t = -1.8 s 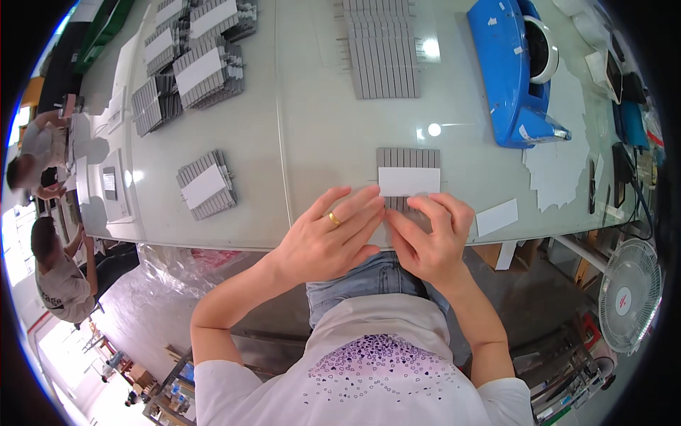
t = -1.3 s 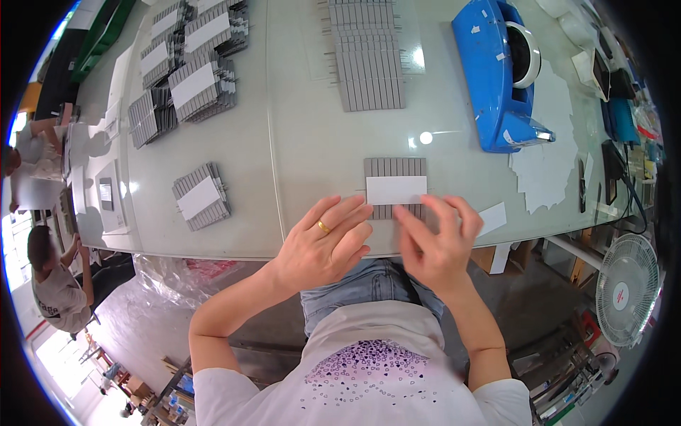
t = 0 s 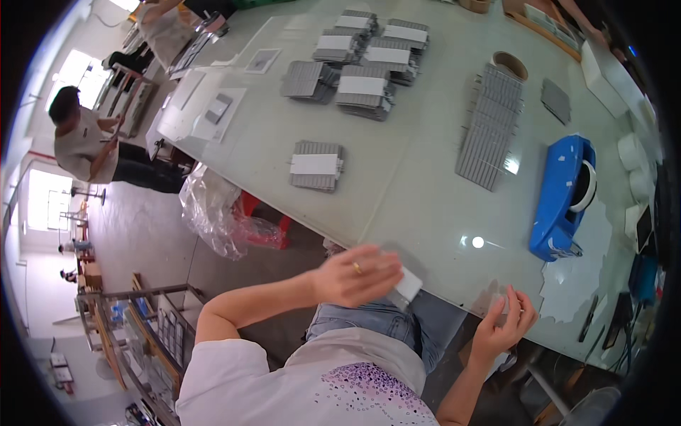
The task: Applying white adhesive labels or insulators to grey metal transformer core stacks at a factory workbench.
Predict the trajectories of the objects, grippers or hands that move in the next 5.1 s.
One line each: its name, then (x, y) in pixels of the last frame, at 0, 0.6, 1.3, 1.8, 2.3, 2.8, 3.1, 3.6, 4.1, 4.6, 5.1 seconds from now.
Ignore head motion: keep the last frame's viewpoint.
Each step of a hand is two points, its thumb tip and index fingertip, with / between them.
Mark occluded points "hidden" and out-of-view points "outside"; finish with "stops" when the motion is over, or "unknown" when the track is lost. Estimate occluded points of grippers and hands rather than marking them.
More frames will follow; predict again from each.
grey strip sheet with white label: (400, 279) (321, 162) stops
grey metal strip sheet: (481, 162) (481, 162) (481, 162) (481, 162) (481, 162) (481, 162) (483, 158) (483, 157) (470, 216) (460, 247) (460, 247)
white rectangular label: (524, 287) (524, 287) (524, 287) (524, 287) (524, 287) (524, 287) (524, 287) (524, 287) (524, 287) (524, 287) (480, 259)
left hand: (378, 271)/(394, 265) (334, 205)/(340, 176) (446, 283)/(459, 249) (445, 285)/(459, 253) (444, 194)/(449, 180) (451, 151)/(452, 148) (451, 152)/(451, 149) (451, 150)/(451, 148) (438, 205)/(439, 201) (411, 246)/(425, 237) (421, 264)/(435, 246)
right hand: (505, 301)/(510, 289) (500, 278)/(504, 272) (516, 269)/(513, 267) (474, 217)/(477, 192) (513, 184)/(516, 180) (505, 178)/(508, 177) (505, 178)/(506, 178) (505, 176)/(507, 176) (502, 232)/(504, 232) (507, 307)/(514, 294) (500, 275)/(504, 264)

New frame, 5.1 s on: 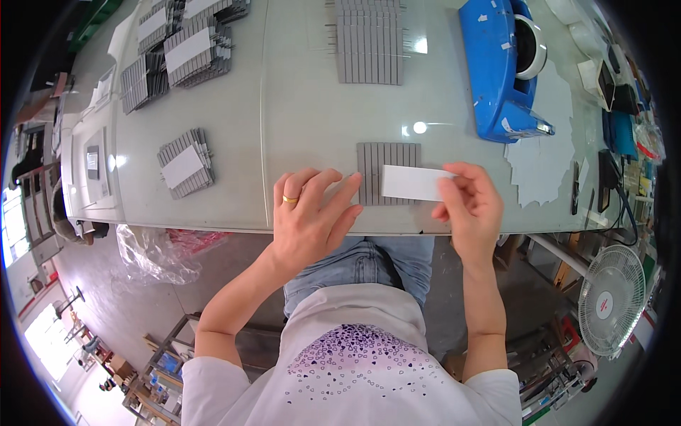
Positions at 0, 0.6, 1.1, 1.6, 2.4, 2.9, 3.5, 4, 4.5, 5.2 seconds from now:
white rectangular label: (417, 183) (391, 176) stops
piece of clear tape: hidden hidden hidden (523, 152) (535, 156) (443, 222) (369, 213) (369, 213) (392, 190) (392, 190)
left hand: (352, 206)/(358, 181) (354, 210)/(360, 181) (371, 226)/(389, 204) (513, 132)/(517, 134) (531, 137)/(531, 141) (423, 219)/(417, 202) (356, 228)/(354, 238) (358, 229)/(354, 235) (366, 194)/(357, 199) (365, 192)/(352, 188)
right hand: (453, 182)/(454, 167) (417, 171)/(417, 162) (553, 139)/(554, 130) (527, 175)/(527, 174) (526, 177)/(527, 176) (470, 223)/(473, 222) (376, 223)/(379, 222) (375, 225)/(379, 223) (416, 193)/(426, 197) (422, 193)/(433, 189)

